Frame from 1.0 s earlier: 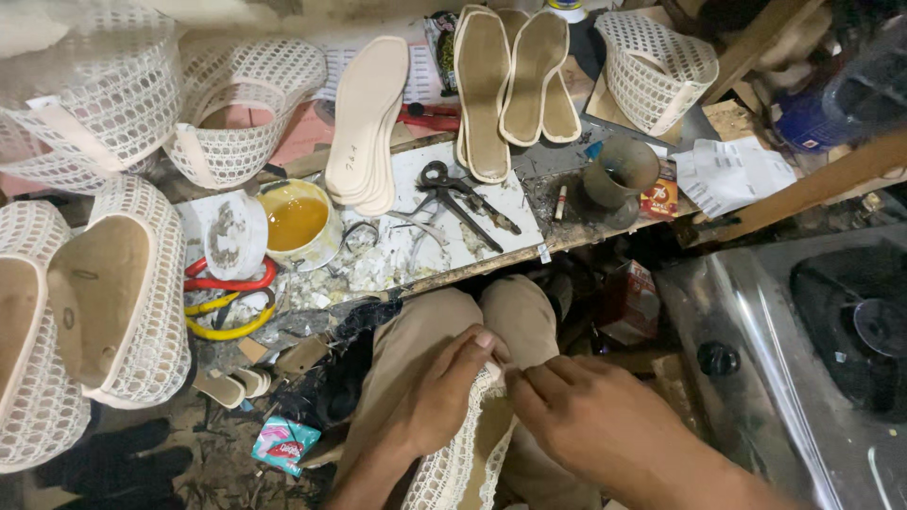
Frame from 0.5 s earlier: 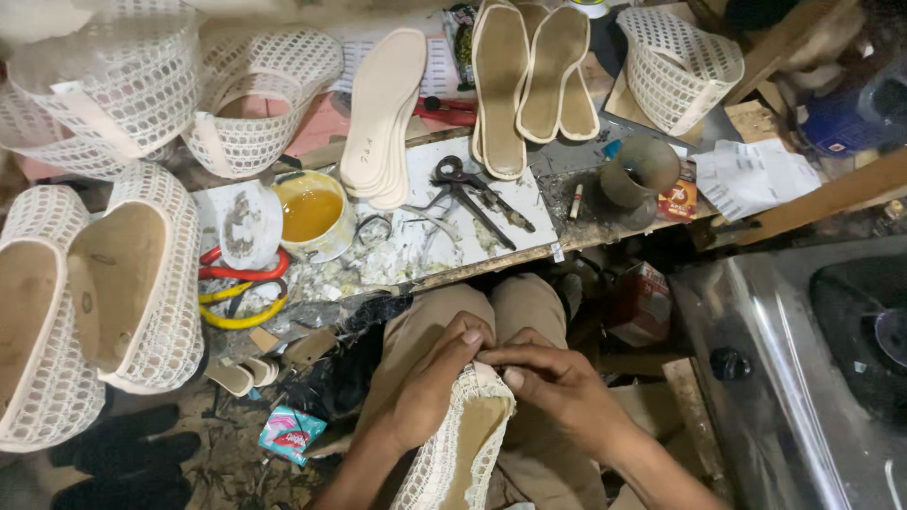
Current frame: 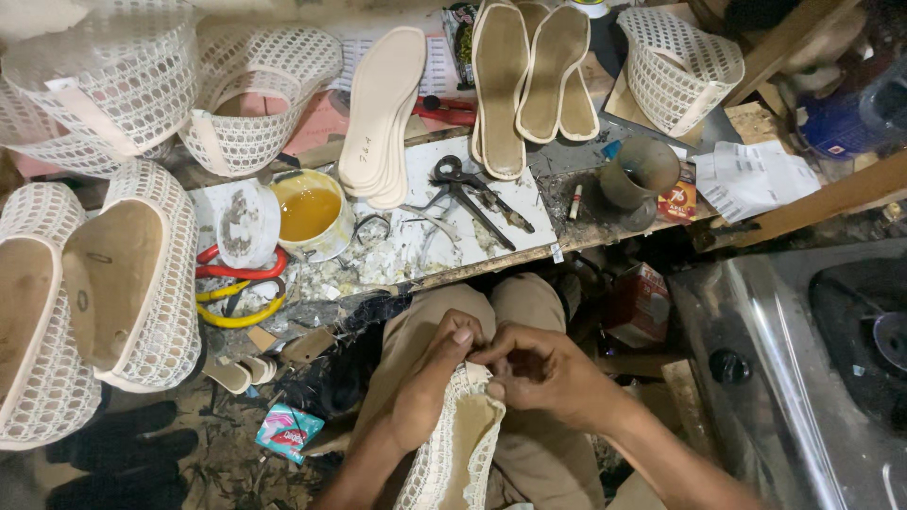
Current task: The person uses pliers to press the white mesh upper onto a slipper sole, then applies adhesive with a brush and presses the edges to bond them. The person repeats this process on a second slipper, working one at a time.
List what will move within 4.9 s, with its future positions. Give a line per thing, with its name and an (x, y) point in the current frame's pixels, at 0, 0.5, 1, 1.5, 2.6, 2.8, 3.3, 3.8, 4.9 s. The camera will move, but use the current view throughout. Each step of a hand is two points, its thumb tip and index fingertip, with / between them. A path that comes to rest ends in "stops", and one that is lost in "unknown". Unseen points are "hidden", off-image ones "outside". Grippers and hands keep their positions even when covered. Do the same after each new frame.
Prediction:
white mesh slipper on a shoe last: (456, 450) (454, 453) (454, 455) (450, 449) (442, 435) (455, 355) (520, 368) (527, 367) (515, 366)
left hand: (462, 332)/(474, 348) (464, 336)/(474, 355) (465, 340)/(477, 358) (451, 329)/(465, 350) (403, 304)/(438, 320) (385, 303)/(422, 297) (487, 399)/(480, 329) (483, 391)/(475, 334) (476, 401)/(461, 329)
right hand: (494, 395)/(478, 371) (494, 402)/(474, 370) (498, 414)/(474, 371) (483, 401)/(463, 362) (450, 399)/(457, 333) (469, 405)/(489, 323) (497, 435)/(506, 378) (513, 475)/(511, 440) (610, 409)/(576, 374)

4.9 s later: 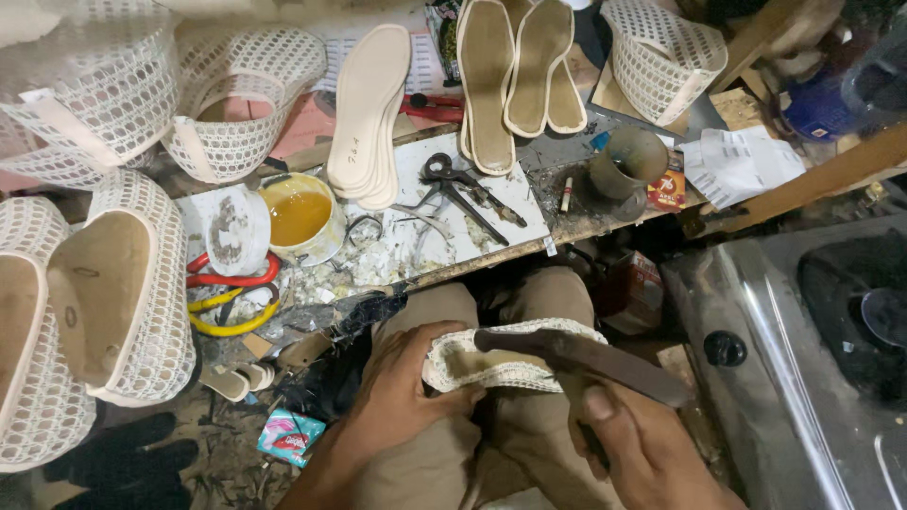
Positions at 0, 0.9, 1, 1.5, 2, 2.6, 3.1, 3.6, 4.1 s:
white mesh slipper on a shoe last: (513, 360) (530, 357) (529, 359) (522, 353) (522, 356) (529, 361) (552, 328) (476, 350) (471, 358)
dark metal cobbler's hammer: (578, 360) (496, 382) (531, 413) (511, 400) (569, 390) hidden hidden hidden hidden
left hand: (476, 396)/(458, 326) (470, 397)/(465, 326) (469, 401)/(465, 326) (470, 392)/(460, 315) (468, 393)/(455, 318) (489, 408)/(497, 328) (529, 402)/(506, 297) (407, 300)/(531, 304) (389, 296)/(496, 290)
right hand: (608, 398)/(574, 365) (525, 424)/(517, 398) (529, 431)/(515, 402) (540, 436)/(527, 389) (549, 436)/(534, 384) (484, 482)/(476, 454) (547, 455)/(545, 425) (523, 399)/(491, 407) (504, 440)/(541, 370)

